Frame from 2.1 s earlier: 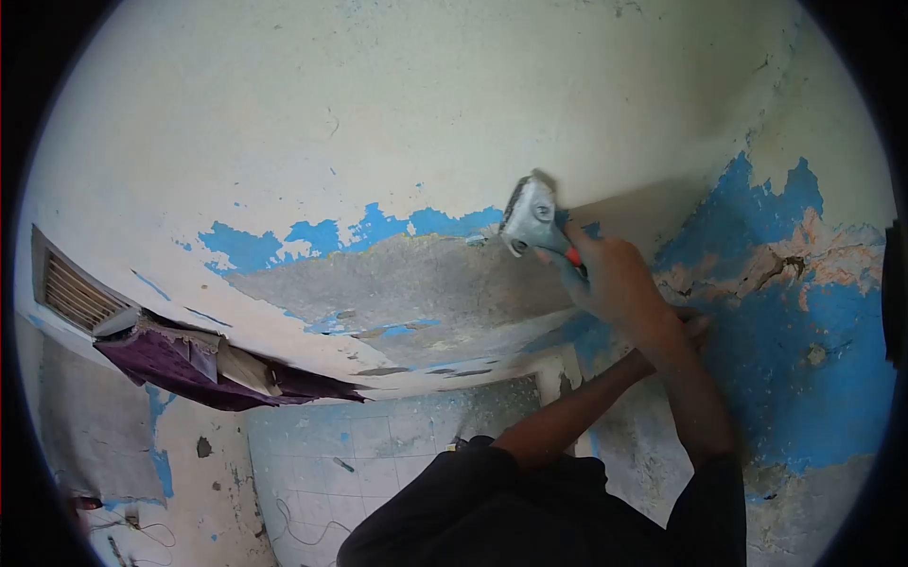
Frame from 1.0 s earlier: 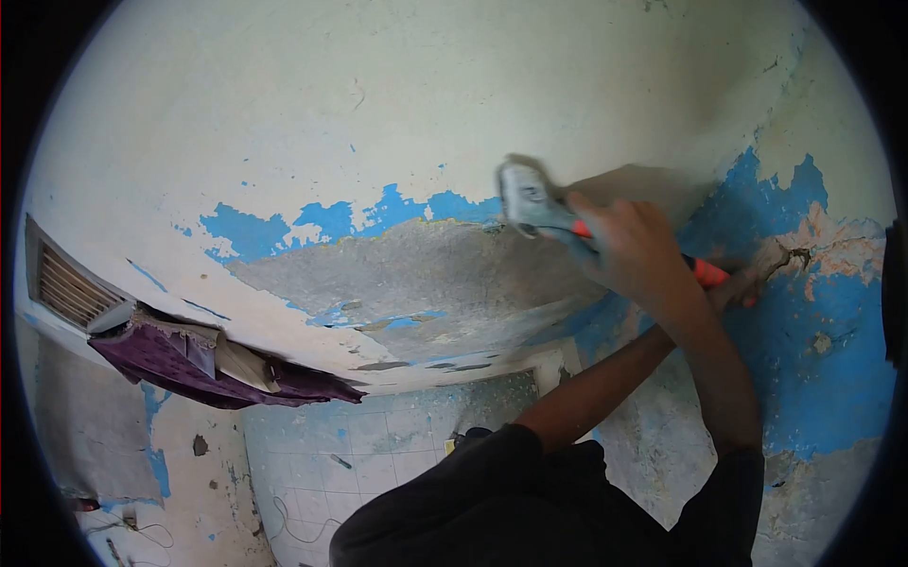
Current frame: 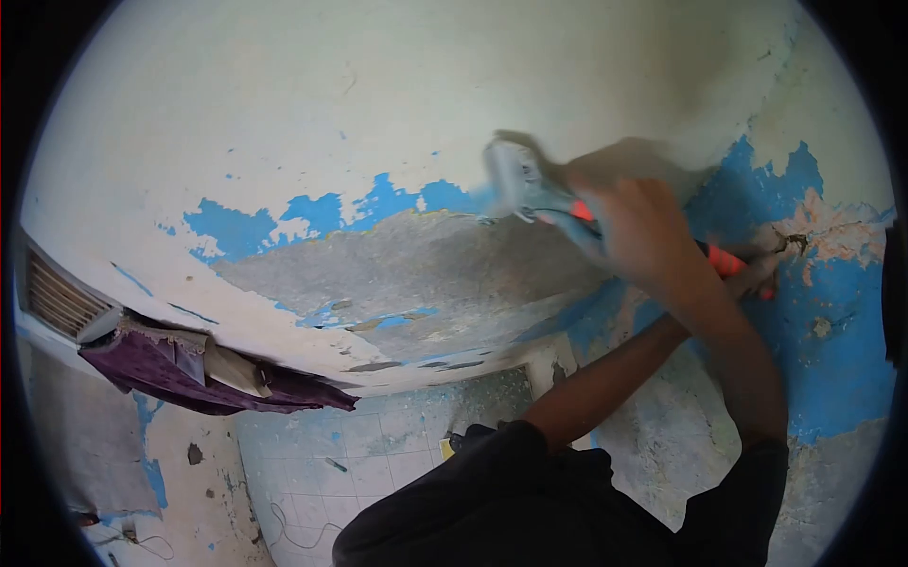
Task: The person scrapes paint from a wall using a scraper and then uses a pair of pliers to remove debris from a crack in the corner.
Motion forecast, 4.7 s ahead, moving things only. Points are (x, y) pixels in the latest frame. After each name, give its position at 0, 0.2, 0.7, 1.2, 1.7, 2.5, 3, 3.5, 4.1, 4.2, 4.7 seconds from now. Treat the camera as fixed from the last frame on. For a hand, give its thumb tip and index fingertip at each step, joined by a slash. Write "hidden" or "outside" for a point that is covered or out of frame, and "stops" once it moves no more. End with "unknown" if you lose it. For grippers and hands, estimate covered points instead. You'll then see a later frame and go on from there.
metal paint scraper with orange and black handle: (610, 224) (605, 227) (591, 226) (588, 220) (521, 310) (383, 309) (387, 307) (391, 331) (398, 318) (397, 317) (389, 306)
left hand: (767, 258)/(757, 290) (771, 256)/(758, 290) (758, 241)/(755, 275) (763, 224)/(762, 265) (508, 395)/(496, 398) (318, 439)/(309, 401) (327, 436)/(319, 398) (350, 443)/(329, 416) (369, 417)/(362, 383) (362, 417)/(356, 380) (341, 406)/(338, 369)
right hand: (557, 229)/(561, 190) (560, 230)/(563, 197) (543, 234)/(541, 194) (531, 230)/(535, 195) (541, 270)/(519, 297) (449, 238)/(382, 279) (458, 236)/(389, 277) (425, 264)/(389, 297) (444, 258)/(405, 287) (448, 257)/(404, 287) (447, 253)/(390, 267)

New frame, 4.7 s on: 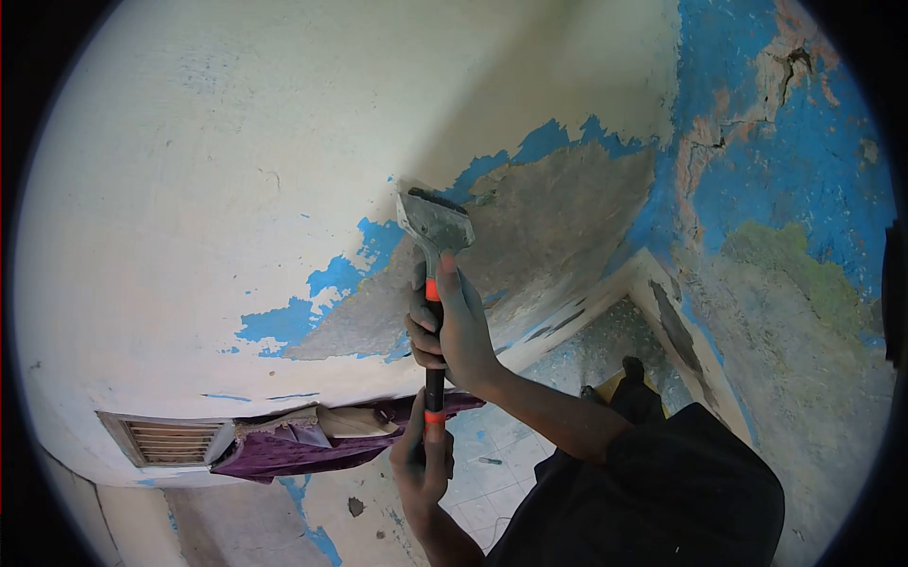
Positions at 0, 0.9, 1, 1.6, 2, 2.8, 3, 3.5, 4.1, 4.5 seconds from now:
metal paint scraper with orange and black handle: (434, 322) (442, 301) (437, 313) (428, 310) (437, 296) (434, 301) (428, 306) (495, 332) (538, 289) (548, 260)
left hand: (434, 424)/(423, 391) (431, 419)/(414, 385) (429, 421)/(412, 387) (405, 429)/(387, 392) (406, 419)/(390, 382) (405, 422)/(391, 386) (406, 419)/(391, 383) (549, 380)/(553, 394) (606, 329)/(618, 338) (620, 300)/(627, 303)
right hand: (453, 255)/(415, 291) (472, 236)/(422, 272) (469, 245)/(417, 279) (472, 240)/(414, 273) (481, 227)/(419, 259) (479, 229)/(423, 261) (471, 236)/(415, 269) (461, 299)/(470, 321) (486, 259)/(509, 277) (498, 242)/(521, 257)

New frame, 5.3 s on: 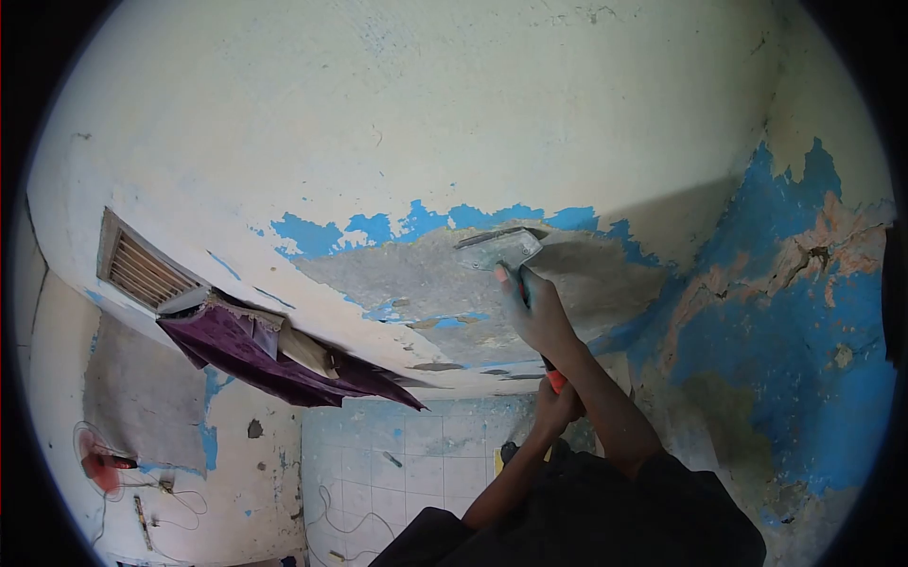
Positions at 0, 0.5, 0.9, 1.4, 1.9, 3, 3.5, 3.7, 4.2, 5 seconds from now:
metal paint scraper with orange and black handle: (528, 309) (517, 312) (507, 314) (497, 319) (487, 321) (525, 316) (537, 310) (539, 312) (534, 298) (511, 317)
left hand: (574, 373)/(579, 386) (562, 375)/(568, 392) (551, 376)/(555, 394) (538, 382)/(539, 397) (527, 385)/(526, 397) (546, 384)/(542, 402) (563, 371)/(558, 392) (564, 382)/(558, 401) (577, 373)/(577, 391) (550, 378)/(550, 395)
right hand: (497, 274)/(505, 290) (482, 273)/(492, 290) (471, 275)/(486, 299) (464, 279)/(474, 299) (457, 277)/(467, 301) (515, 268)/(513, 304) (520, 254)/(522, 288) (524, 252)/(522, 286) (512, 253)/(516, 267) (505, 285)/(503, 314)

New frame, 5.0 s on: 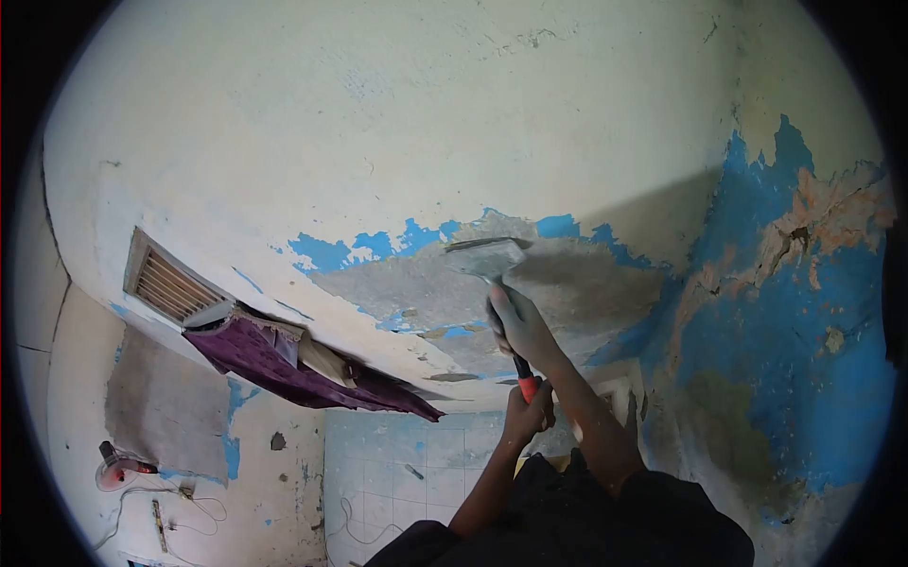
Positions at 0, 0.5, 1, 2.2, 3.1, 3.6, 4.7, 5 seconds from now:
metal paint scraper with orange and black handle: (505, 322) (544, 329) (532, 333) (529, 331) (527, 328) (516, 328) (503, 315) (499, 314)
left hand: (547, 380)/(548, 396) (532, 397)/(538, 383) (517, 401)/(521, 386) (512, 395)/(517, 380) (505, 399)/(508, 385) (484, 405)/(484, 382) (451, 393)/(456, 373) (445, 393)/(453, 367)
right hand: (493, 291)/(494, 318) (557, 304)/(540, 333) (540, 308)/(527, 341) (536, 300)/(527, 335) (539, 299)/(523, 335) (531, 292)/(512, 329) (531, 286)/(499, 317) (534, 282)/(498, 311)

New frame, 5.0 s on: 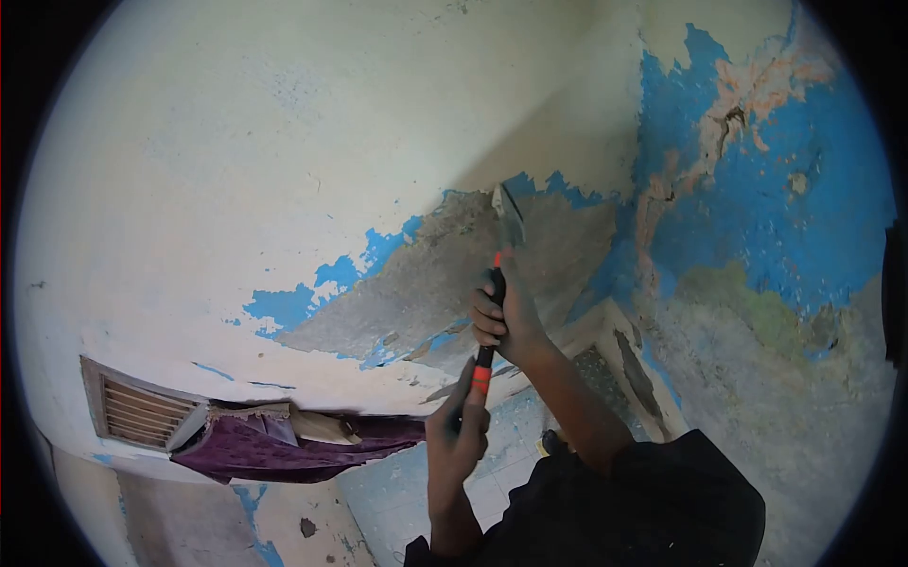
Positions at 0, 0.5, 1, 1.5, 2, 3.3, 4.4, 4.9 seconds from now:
metal paint scraper with orange and black handle: (494, 292) (499, 294) (504, 295) (510, 287) (499, 302) (509, 298) (505, 291) (533, 279)
left hand: (477, 393)/(469, 366) (483, 389)/(480, 361) (490, 386)/(486, 353) (494, 374)/(491, 350) (487, 379)/(484, 349) (491, 377)/(493, 352) (488, 372)/(492, 351) (517, 360)/(511, 337)
right hand: (514, 248)/(491, 290) (522, 242)/(495, 284) (526, 239)/(504, 283) (532, 234)/(508, 273) (516, 249)/(498, 289) (528, 242)/(508, 277) (527, 240)/(502, 274) (554, 231)/(529, 266)

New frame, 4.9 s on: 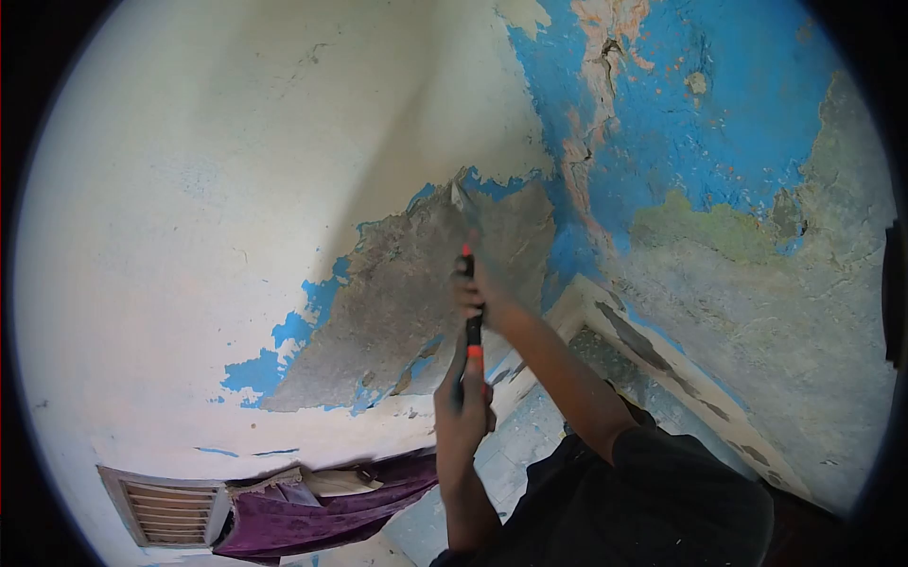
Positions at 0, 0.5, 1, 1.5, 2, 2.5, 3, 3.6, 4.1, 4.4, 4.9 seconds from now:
metal paint scraper with orange and black handle: (470, 279) (473, 265) (459, 292) (471, 283) (489, 260) (491, 258) (480, 270) (504, 237) (504, 245) (521, 213) (524, 229)
left hand: (476, 361)/(468, 341) (478, 347)/(469, 326) (465, 373)/(459, 351) (473, 360)/(467, 340) (483, 335)/(477, 318) (492, 334)/(484, 315) (482, 341)/(484, 329) (501, 304)/(497, 291) (505, 317)/(504, 310) (521, 279)/(525, 298) (529, 297)/(518, 283)
right hand: (477, 227)/(464, 269) (485, 214)/(471, 254) (465, 240)/(452, 283) (478, 234)/(465, 271) (501, 211)/(483, 247) (503, 212)/(485, 245) (489, 222)/(472, 258) (516, 189)/(499, 221) (513, 199)/(492, 232) (533, 171)/(514, 200) (531, 188)/(517, 220)

